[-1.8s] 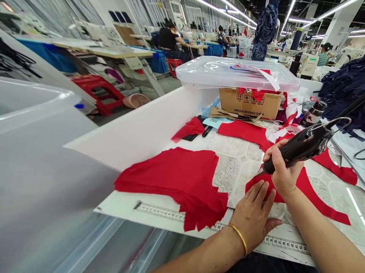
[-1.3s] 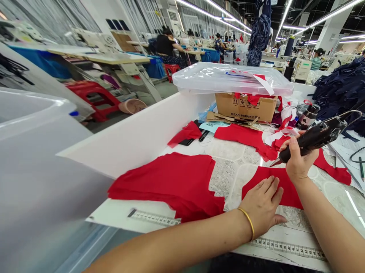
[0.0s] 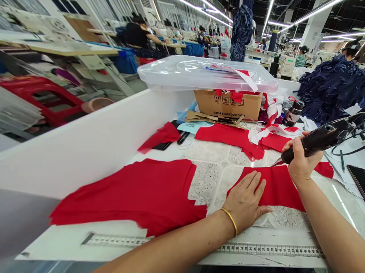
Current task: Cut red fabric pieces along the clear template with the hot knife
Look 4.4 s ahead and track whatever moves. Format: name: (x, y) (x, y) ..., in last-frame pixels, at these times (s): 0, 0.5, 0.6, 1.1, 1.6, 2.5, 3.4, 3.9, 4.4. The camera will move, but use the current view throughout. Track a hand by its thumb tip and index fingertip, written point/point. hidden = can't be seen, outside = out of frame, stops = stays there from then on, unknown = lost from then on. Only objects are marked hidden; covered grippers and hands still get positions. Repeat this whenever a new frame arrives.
black hot knife: (313, 143) (325, 142) (329, 144) (307, 180) (312, 185) (329, 187) outside outside outside
red fabric piece: (274, 187) (276, 187) (278, 187) (257, 186) (264, 184) (270, 182) (273, 183) (268, 181) (266, 181)
left hand: (275, 211)/(264, 181) (269, 202)/(264, 180) (261, 193)/(263, 176) (250, 183)/(255, 178) (253, 187)/(261, 185) (256, 198)/(266, 199) (269, 210)/(281, 198) (290, 232)/(288, 194) (292, 236)/(290, 197)
right hand: (294, 137)/(301, 137) (302, 137)/(309, 139) (306, 139)/(313, 138) (272, 182)/(279, 167) (282, 179)/(291, 170) (299, 179)/(305, 172) (333, 181)/(339, 174) (335, 180)/(339, 175) (359, 188)/(364, 179)

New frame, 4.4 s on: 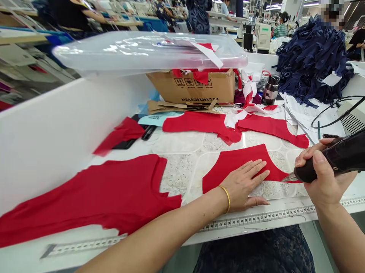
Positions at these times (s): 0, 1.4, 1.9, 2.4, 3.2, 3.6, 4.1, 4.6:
black hot knife: (335, 158) (360, 162) (316, 155) (332, 134) stops
red fabric piece: (244, 162) (253, 166) (236, 179) (137, 209) (82, 209) (111, 198) (105, 202) (105, 202)
left hand: (268, 206)/(269, 173) (230, 169)/(230, 160) (216, 177)/(209, 182) (163, 147)/(161, 150) (78, 202)/(87, 191) (115, 181)/(118, 170) (230, 139)/(238, 135) (235, 127)/(237, 131)
right hand: (314, 151)/(323, 143) (340, 151)/(346, 145) (295, 168)/(300, 161) unknown

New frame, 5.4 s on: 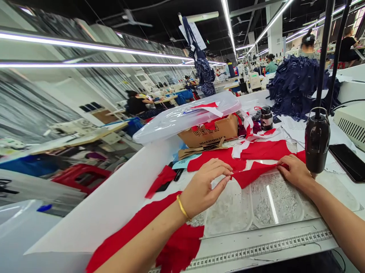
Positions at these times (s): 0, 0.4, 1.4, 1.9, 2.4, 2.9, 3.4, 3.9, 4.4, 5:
red fabric piece: (255, 171) (242, 205) (253, 188) (257, 183) (259, 185) (259, 189) (252, 201) (253, 202) (250, 204) (246, 205)
left hand: (229, 175)/(231, 180) (204, 199)/(197, 205) (251, 219)/(254, 204) (256, 195)/(255, 202) (258, 193)/(263, 199) (243, 200)/(249, 188) (232, 219)/(238, 200) (230, 190)/(237, 182) (242, 168)/(244, 168) (240, 166)/(241, 168)
right hand: (278, 164)/(276, 168) (274, 183)/(276, 182) (275, 166)/(275, 162) (284, 164)/(278, 159) (284, 162)/(281, 163) (287, 162)/(283, 162) (285, 166)/(286, 166) (282, 165)/(285, 165) (280, 160)/(282, 160) (253, 166)/(254, 166)

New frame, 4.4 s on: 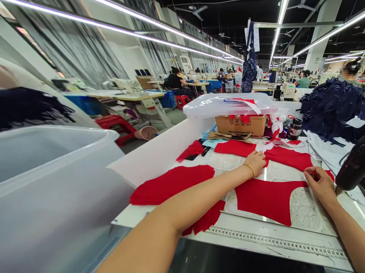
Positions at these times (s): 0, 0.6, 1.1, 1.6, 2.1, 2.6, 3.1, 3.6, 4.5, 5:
sheer red fabric piece: (237, 148) (237, 148) (237, 148) (248, 150) (238, 148) (237, 148) (248, 152) (261, 192) (259, 201) (259, 199)
left hand: (262, 166)/(263, 167) (261, 164)/(260, 166) (261, 163)/(261, 163) (244, 154)/(245, 154) (260, 165)/(259, 167) (261, 165)/(262, 166) (242, 150)/(243, 152) (227, 195)/(224, 202) (246, 187)/(238, 188) (245, 182)/(242, 184)
right hand: (304, 171)/(305, 172) (276, 167)/(276, 168) (266, 163)/(264, 163) (272, 161)/(271, 164) (270, 168)/(267, 167) (266, 166)/(263, 161) (267, 159)/(267, 164) (334, 216)/(331, 221) (304, 186)/(305, 190) (304, 180)/(305, 182)

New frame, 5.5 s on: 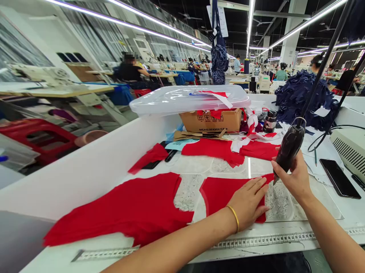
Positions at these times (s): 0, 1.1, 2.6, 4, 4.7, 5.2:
black hot knife: (290, 148) (304, 142) (319, 150) (287, 175) (206, 184) (188, 188)
sheer red fabric piece: (228, 194) (230, 194) (246, 193) (246, 190) (227, 191) (227, 190)
left hand: (269, 209)/(269, 187) (287, 207)/(282, 185) (265, 180)/(267, 173) (233, 212)/(245, 195) (212, 212)/(231, 198) (213, 211)/(229, 196)
right hand: (274, 161)/(283, 150) (285, 146)/(294, 141) (291, 154)/(301, 151) (280, 173)/(289, 165) (219, 183)/(232, 170) (211, 185)/(221, 176)

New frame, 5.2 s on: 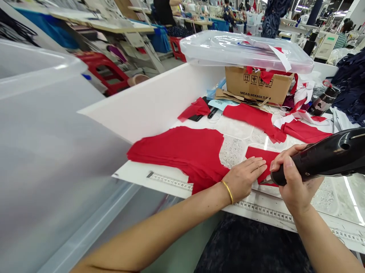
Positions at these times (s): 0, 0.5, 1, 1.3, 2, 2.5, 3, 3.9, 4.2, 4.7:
black hot knife: (321, 158) (334, 168) (352, 174) outside outside outside (297, 114) (284, 120) (283, 122) (292, 135)
sheer red fabric piece: (267, 162) (274, 166) (275, 168) (278, 167) (280, 168) (279, 169) (272, 170) (273, 172) stops
left hand: (251, 176)/(268, 168) (249, 173)/(264, 169) (248, 171)/(261, 167) (248, 170)/(261, 168) (245, 170)/(261, 168) (239, 179)/(260, 172) (245, 187)/(261, 178) (249, 189)/(261, 178) (250, 188)/(262, 178) (252, 205)/(265, 193)
right hand: (282, 155)/(293, 150) (303, 159)/(316, 153) (321, 163)/(334, 157) (334, 165)/(349, 158) (350, 168)/(363, 164) (335, 150)/(348, 145) (267, 117)/(278, 114) (257, 122)/(269, 115) (256, 124)/(264, 122) (266, 134)/(273, 128)

